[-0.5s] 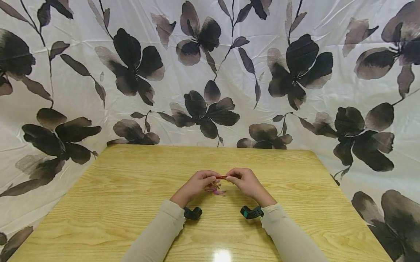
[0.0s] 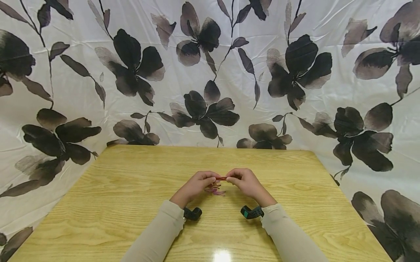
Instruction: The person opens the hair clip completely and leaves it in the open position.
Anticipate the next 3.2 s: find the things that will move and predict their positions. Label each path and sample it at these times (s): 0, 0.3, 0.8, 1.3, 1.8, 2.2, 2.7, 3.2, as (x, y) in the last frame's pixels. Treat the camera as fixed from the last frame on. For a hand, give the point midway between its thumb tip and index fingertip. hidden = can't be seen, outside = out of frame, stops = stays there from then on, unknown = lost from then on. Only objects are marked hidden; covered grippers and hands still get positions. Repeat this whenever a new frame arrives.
red hair clip: (221, 178) (222, 179) (222, 178) (221, 183) (218, 187) (216, 192) (216, 196) (216, 199)
left hand: (213, 177) (213, 178) (213, 178) (211, 182) (207, 187) (205, 190) (205, 194) (206, 196)
right hand: (220, 178) (220, 178) (220, 177) (219, 181) (216, 186) (215, 190) (214, 194) (215, 198)

